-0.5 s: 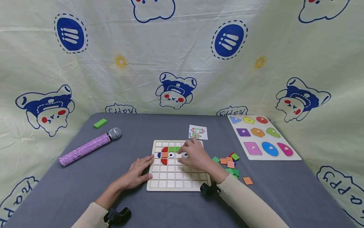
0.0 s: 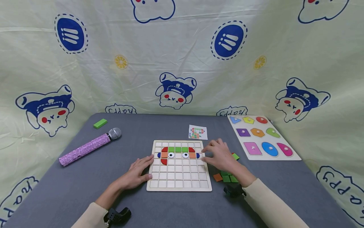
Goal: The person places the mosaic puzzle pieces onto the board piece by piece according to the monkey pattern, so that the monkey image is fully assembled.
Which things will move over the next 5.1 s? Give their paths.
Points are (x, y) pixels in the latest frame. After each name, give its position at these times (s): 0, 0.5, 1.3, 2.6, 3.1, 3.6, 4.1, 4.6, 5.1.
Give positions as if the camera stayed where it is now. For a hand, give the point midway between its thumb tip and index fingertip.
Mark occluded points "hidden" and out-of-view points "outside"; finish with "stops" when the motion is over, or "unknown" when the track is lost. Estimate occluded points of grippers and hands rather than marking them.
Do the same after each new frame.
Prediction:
light green square tile: (236, 156) (236, 156) (235, 157) (189, 161) (173, 160) stops
right hand: (208, 156) (233, 153) (239, 156) (195, 161) (180, 160) (177, 160) (177, 161) (179, 160) (181, 158)

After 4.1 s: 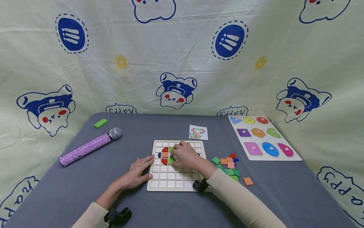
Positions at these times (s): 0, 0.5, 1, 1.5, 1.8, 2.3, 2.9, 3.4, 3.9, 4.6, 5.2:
green square tile: (216, 160) (216, 160) (216, 160) (216, 160) (216, 160) (216, 160) (213, 160) (211, 160) (211, 160) (193, 163) (186, 161)
right hand: (178, 161) (179, 160) (182, 158) (200, 156) (214, 155) (223, 156) (219, 158) (218, 159) (217, 160) (200, 163) (194, 161)

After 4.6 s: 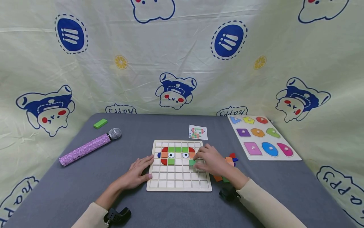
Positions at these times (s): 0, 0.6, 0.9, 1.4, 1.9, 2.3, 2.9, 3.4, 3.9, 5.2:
right hand: (200, 163) (194, 161) (193, 161) (195, 160) (216, 151) (232, 149) (238, 151) (233, 153) stops

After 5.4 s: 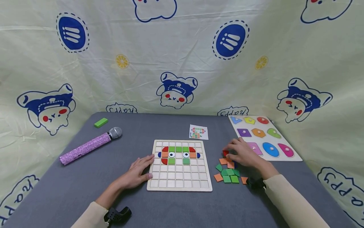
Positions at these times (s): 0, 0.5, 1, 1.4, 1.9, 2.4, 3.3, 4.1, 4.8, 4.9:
red quarter-circle tile: (226, 153) (209, 159) (196, 161) stops
right hand: (229, 153) (213, 159) (200, 160) (198, 160) (198, 160) (209, 156) (229, 165) (230, 169) stops

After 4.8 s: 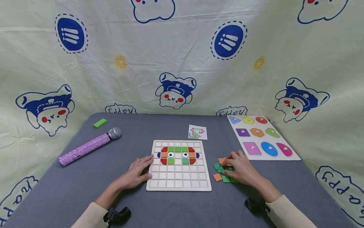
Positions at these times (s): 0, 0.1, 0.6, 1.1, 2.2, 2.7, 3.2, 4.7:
green quarter-circle tile: (221, 169) (220, 168) (199, 167) (172, 168) (163, 168) stops
right hand: (228, 168) (227, 168) (206, 166) (181, 167) (172, 167) (173, 166) (197, 160) (234, 162)

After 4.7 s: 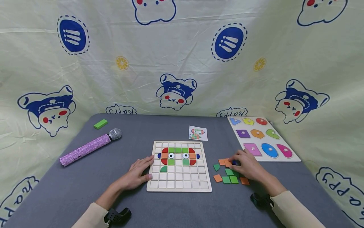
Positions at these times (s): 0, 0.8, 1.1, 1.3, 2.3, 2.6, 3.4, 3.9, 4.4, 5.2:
orange square tile: (228, 164) (212, 164) (201, 164) (191, 166) (171, 168) stops
right hand: (235, 163) (218, 164) (208, 164) (198, 166) (180, 167) (179, 168) (200, 164) (220, 160) (227, 160) (226, 161)

